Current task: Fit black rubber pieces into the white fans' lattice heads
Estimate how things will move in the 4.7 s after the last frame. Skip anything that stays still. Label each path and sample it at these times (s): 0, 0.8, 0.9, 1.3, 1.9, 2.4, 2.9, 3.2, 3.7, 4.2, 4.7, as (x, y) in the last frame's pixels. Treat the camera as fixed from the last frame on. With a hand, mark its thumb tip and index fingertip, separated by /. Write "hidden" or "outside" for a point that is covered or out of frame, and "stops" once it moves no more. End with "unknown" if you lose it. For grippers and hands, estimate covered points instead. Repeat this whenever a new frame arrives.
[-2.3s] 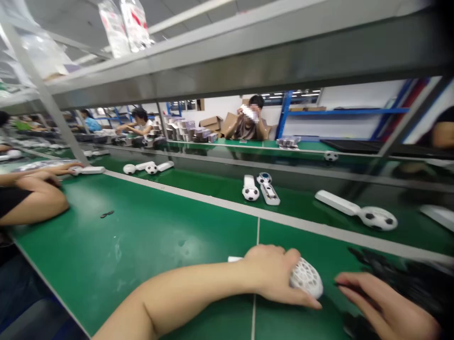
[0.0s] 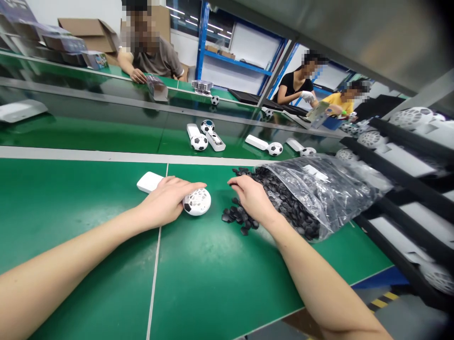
white handheld fan with lattice head: (179, 195) (181, 192) (181, 192) (182, 191) (188, 194) (192, 194) (195, 194) stops
small black rubber piece: hidden (200, 208) (200, 209) (200, 208) (198, 214) (190, 214) (186, 214) (186, 214) (187, 213) hidden hidden
small black rubber piece: hidden hidden hidden hidden hidden hidden (212, 206) (213, 206) (202, 214) (204, 214) (199, 215)
left hand: (178, 201)/(204, 187) (207, 215)/(204, 189) (207, 214)/(205, 190) (207, 213)/(204, 189) (206, 222)/(207, 192) (200, 224)/(206, 195) (199, 223)/(208, 199) (199, 222)/(209, 200) (206, 221)/(209, 202) (204, 220)/(209, 202) (204, 227)/(208, 200)
right hand: (235, 187)/(227, 186) (205, 210)/(207, 205) (203, 210)/(207, 198) (202, 210)/(208, 194) (246, 194)/(246, 196) (225, 200)/(221, 204) (215, 209)/(211, 207) (216, 209)/(211, 207) (205, 215)/(207, 212) (209, 201)/(214, 199) (221, 200)/(216, 198)

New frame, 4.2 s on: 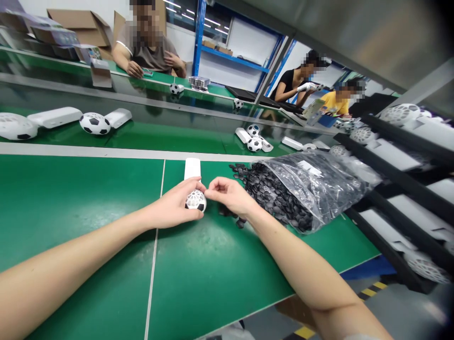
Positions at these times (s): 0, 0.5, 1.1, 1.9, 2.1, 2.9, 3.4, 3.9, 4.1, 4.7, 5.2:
white handheld fan with lattice head: (194, 188) (190, 187) (192, 192) (196, 191) (198, 191) (199, 186) (28, 99) (63, 122) stops
white handheld fan with lattice head: (34, 123) (34, 123) (34, 123) (34, 123) (34, 123) (34, 123) (34, 123) (135, 110) (156, 115) (187, 194) (182, 196)
small black rubber piece: (201, 207) (196, 208) (173, 200) hidden hidden hidden hidden hidden hidden hidden hidden
small black rubber piece: hidden (217, 191) (203, 199) (191, 204) (191, 204) (192, 201) hidden hidden hidden hidden hidden
left hand: (201, 213)/(206, 196) (201, 219)/(205, 194) (175, 209)/(196, 187) (191, 207)/(197, 190) (193, 207)/(196, 191) (188, 204)/(194, 189) (65, 121)/(48, 114) (145, 143)/(145, 132) (158, 149)/(154, 138) (203, 216)/(194, 193) (206, 213)/(195, 190)
right hand: (206, 194)/(211, 193) (218, 194)/(214, 193) (208, 199)/(203, 200) (192, 204)/(195, 205) (193, 203)/(196, 204) (195, 197)/(199, 197) (247, 187)/(242, 186) (234, 183)/(230, 183) (230, 187)/(227, 186) (230, 186)/(229, 188) (226, 191)/(221, 192)

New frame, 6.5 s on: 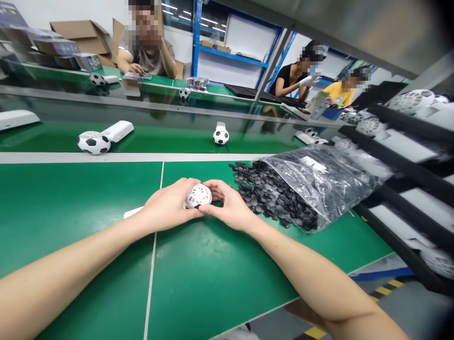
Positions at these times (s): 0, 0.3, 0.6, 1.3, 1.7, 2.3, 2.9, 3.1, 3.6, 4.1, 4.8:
white handheld fan with lattice head: (184, 201) (186, 203) (184, 203) (178, 188) (180, 189) (179, 189) (179, 189) (180, 190) (188, 190) (193, 190) (193, 188)
small black rubber piece: (198, 207) (199, 206) (198, 208) (186, 198) (187, 202) (187, 203) (187, 203) (187, 202) hidden hidden hidden
small black rubber piece: hidden hidden hidden (212, 192) (200, 206) (202, 204) (200, 206) (199, 205) (193, 210) (189, 209) hidden
small black rubber piece: hidden hidden hidden hidden hidden hidden hidden hidden (222, 204) (209, 201) (205, 206)
left hand: (204, 209)/(201, 187) (204, 210)/(202, 186) (190, 207)/(202, 183) (179, 192)/(204, 182) (207, 216)/(204, 183) (207, 213)/(204, 188) (205, 212)/(204, 186) (206, 210)/(203, 186) (201, 220)/(209, 189) (196, 216)/(210, 192) (205, 210)/(209, 192)
right hand: (201, 210)/(202, 188) (205, 199)/(206, 186) (231, 186)/(229, 185) (215, 191)/(212, 191) (205, 206)/(198, 207) (202, 207)/(205, 198) (201, 206)/(209, 193) (200, 205)/(207, 190) (223, 209)/(223, 208) (216, 201)/(207, 205) (204, 206)/(208, 186)

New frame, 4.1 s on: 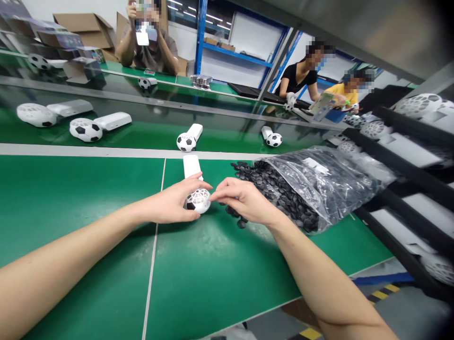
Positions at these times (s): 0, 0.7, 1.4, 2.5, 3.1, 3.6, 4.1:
white handheld fan with lattice head: (196, 187) (196, 186) (196, 184) (198, 191) (204, 191) stops
small black rubber piece: (211, 199) (206, 204) (203, 205) (185, 201) hidden hidden hidden
left hand: (198, 214)/(212, 190) (207, 208)/(211, 190) (207, 212)/(209, 192) (187, 209)/(206, 188) (205, 208)/(205, 190) (203, 206)/(204, 190) (199, 205)/(206, 191)
right hand: (218, 199)/(209, 203) (206, 204)/(210, 184) (223, 199)/(223, 199) (212, 200)/(201, 199) (206, 202)/(204, 203) (204, 202)/(205, 202) (201, 200)/(207, 200)

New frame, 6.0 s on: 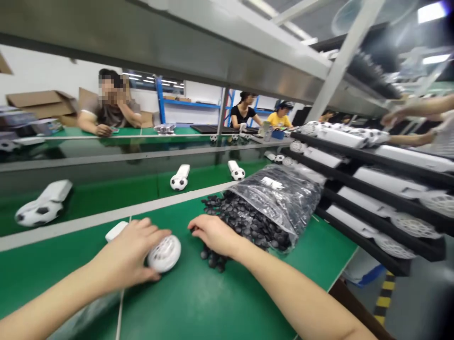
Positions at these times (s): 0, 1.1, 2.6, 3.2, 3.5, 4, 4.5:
white handheld fan with lattice head: (148, 246) (148, 253) (148, 250) (143, 253) (141, 253) (149, 247) (152, 247)
small black rubber piece: (192, 230) (176, 249) (168, 258) (168, 259) (168, 258) hidden hidden
left hand: (157, 271)/(172, 239) (186, 248)/(179, 230) (189, 269)/(183, 230) (190, 262)/(183, 236) (189, 259)/(182, 238) (187, 265)/(184, 236) (186, 263)/(187, 235)
right hand: (194, 231)/(189, 231) (177, 251)/(176, 226) (186, 257)/(180, 262) (185, 259)/(179, 235) (183, 258)/(178, 237) (207, 217)/(207, 215) (209, 225)/(206, 219)

